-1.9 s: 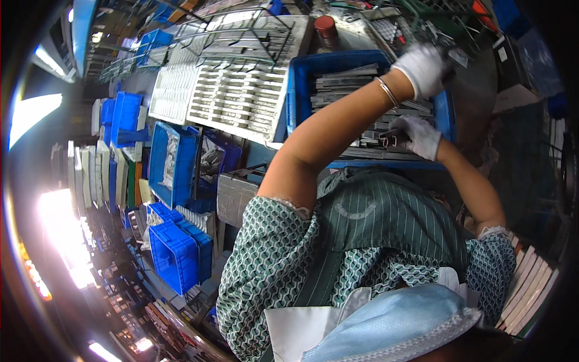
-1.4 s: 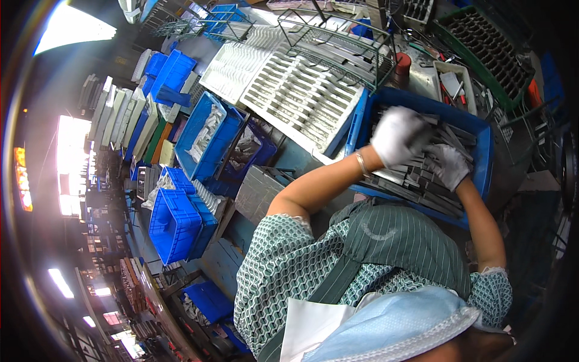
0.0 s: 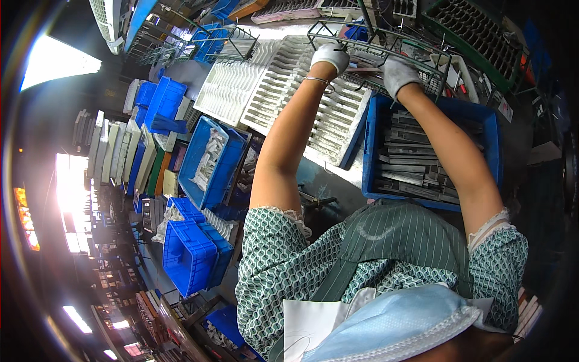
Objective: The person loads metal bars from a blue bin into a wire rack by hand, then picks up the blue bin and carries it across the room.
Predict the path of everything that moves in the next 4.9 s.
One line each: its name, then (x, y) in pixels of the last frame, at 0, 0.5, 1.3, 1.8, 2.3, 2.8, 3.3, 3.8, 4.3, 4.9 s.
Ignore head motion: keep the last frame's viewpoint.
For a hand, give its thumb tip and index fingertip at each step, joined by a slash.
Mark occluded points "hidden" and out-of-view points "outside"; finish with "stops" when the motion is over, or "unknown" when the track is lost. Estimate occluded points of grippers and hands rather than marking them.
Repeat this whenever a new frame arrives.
bundle of gray metal bars: (364, 65) (373, 71) (384, 74) (390, 77) (402, 86) (401, 121) (362, 170) (400, 173) hidden hidden
bundle of gray metal bars: hidden hidden hidden hidden hidden hidden (446, 93) (446, 93) (456, 99) (457, 106)
left hand: (343, 53)/(341, 54) (360, 50)/(354, 55) (366, 37)/(375, 47) (363, 38)/(378, 44) (377, 51)/(384, 56) (366, 98)/(384, 95) (326, 147)/(346, 137) (382, 161)/(389, 168) (443, 86)/(438, 84) (436, 89)/(436, 78)
right hand: (390, 71)/(382, 62) (380, 81)/(384, 59) (399, 71)/(394, 63) (394, 98)/(395, 67) (414, 103)/(416, 79) (421, 123)/(392, 92) (372, 166)/(351, 142) (405, 184)/(402, 154) (469, 108)/(465, 91) (470, 117)/(471, 92)

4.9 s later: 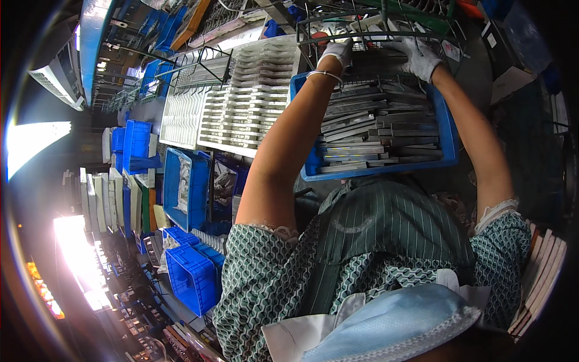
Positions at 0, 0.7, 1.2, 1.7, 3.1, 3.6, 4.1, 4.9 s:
bundle of gray metal bars: (377, 62) (375, 60) (379, 58) (392, 46) (414, 115) (405, 131) (352, 145) (375, 160)
left hand: (351, 54)/(349, 43) (345, 40)/(348, 46) (360, 41)/(352, 36) (374, 31)/(364, 27) (392, 82)/(398, 83) (381, 83)/(385, 98) (343, 123)/(338, 131) (351, 146)/(349, 156)
right hand: (393, 68)/(385, 42) (389, 64)/(375, 39) (390, 61)/(385, 53) (406, 51)/(396, 33) (404, 119)/(405, 105) (403, 134)/(391, 120) (400, 361)/(399, 350) (338, 343)/(337, 334)

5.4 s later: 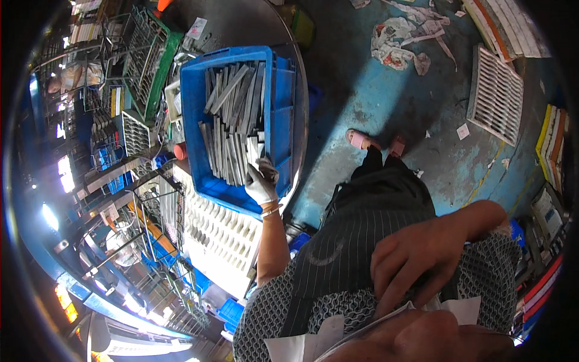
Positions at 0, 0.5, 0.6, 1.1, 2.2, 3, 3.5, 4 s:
left hand: (247, 167)/(261, 169) (257, 160)/(270, 164) (262, 159)/(274, 162) (259, 157)/(268, 161) (221, 179)/(224, 181) (249, 137)/(257, 139) (247, 138)/(254, 139) (232, 158)/(232, 155)
right hand: (413, 309)/(389, 309) (350, 329)/(321, 338) (305, 330)/(279, 335) unknown

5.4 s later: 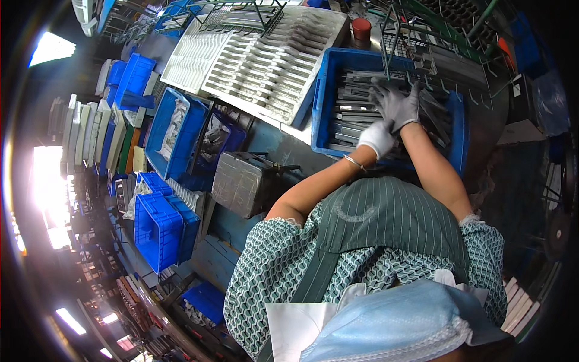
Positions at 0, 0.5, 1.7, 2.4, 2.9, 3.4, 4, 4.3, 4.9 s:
bundle of gray metal bars: (448, 68) (448, 68) (464, 69) (460, 64) (464, 62) (474, 66) (518, 98) (540, 129) (433, 143)
left hand: (390, 135)/(387, 128) (388, 117)/(390, 105) (464, 63)/(453, 62) (443, 36)/(447, 41) (440, 29)/(452, 37) (470, 49)/(476, 47) (508, 63)/(517, 72) (541, 117)/(543, 114) (437, 130)/(444, 123)
right hand: (416, 83)/(379, 79) (392, 89)/(383, 91) (475, 70)/(475, 50) (468, 76)/(466, 49) (475, 82)/(475, 48) (486, 86)/(488, 53) (517, 101)/(521, 81) (534, 131)/(543, 109) (439, 157)/(445, 122)

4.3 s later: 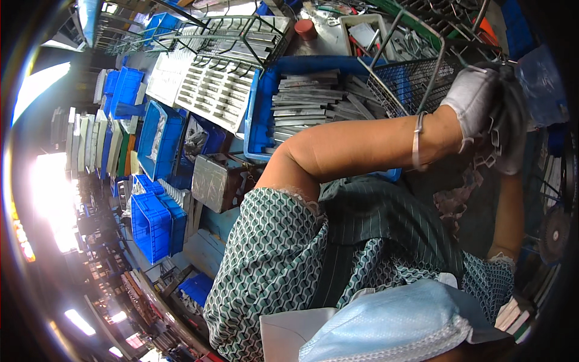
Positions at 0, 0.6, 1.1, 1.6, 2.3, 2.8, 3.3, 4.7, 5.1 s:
bundle of gray metal bars: (496, 118) (341, 142) (341, 137) (342, 132) hidden hidden hidden hidden hidden
bundle of gray metal bars: (240, 43) (240, 43) (240, 43) (240, 43) (240, 43) (240, 43) (240, 43) (320, 55) (331, 59)
single gray metal bar: hidden hidden hidden hidden hidden (503, 42) (425, 102) hidden hidden
left hand: (496, 100)/(501, 97) (344, 129)/(355, 120) (330, 115)/(348, 121) (354, 124)/(341, 101) (360, 140)/(365, 121) (345, 145)/(341, 123) (338, 134)/(344, 122) (305, 19)/(316, 24) (306, 31)/(317, 26)
right hand: (489, 120)/(500, 88) (350, 157)/(344, 121) (357, 148)/(350, 123) (476, 50)/(478, 44) (459, 25)/(460, 25) (502, 43)/(503, 40) (458, 120)/(456, 117) (337, 76)/(339, 34) (352, 79)/(343, 30)

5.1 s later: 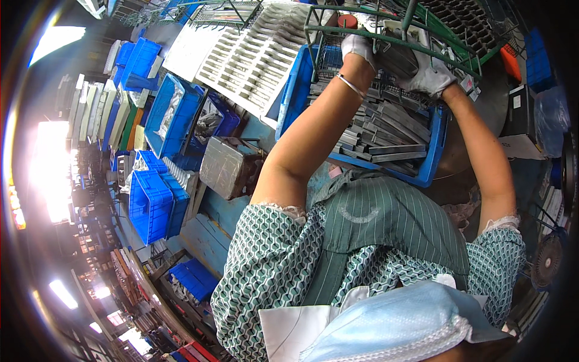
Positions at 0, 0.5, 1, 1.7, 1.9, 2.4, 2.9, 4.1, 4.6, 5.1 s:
bundle of gray metal bars: (396, 60) (407, 78) (410, 105) (341, 137) (311, 136) (315, 131) (315, 131) hidden hidden hidden
green wire rack: (389, 52) (389, 52) (389, 52) (389, 52) (389, 52) (389, 52) (456, 66) (483, 82) (483, 82) hidden
left hand: (362, 26)/(373, 23) (387, 40)/(403, 46) (404, 79)/(411, 72) (327, 104)/(344, 103) (298, 110)/(314, 109) (291, 102)/(299, 104) (336, 105)/(337, 100) (357, 113)/(355, 93) (342, 90)/(332, 78) (281, 95)/(281, 94)
right hand: (401, 83)/(402, 33) (414, 92)/(406, 52) (423, 116)/(415, 105) (344, 148)/(321, 137) (317, 138)/(302, 129) (339, 158)/(331, 141) (469, 76)/(460, 57) (483, 154)/(489, 141) (394, 108)/(384, 89) (414, 120)/(419, 120)

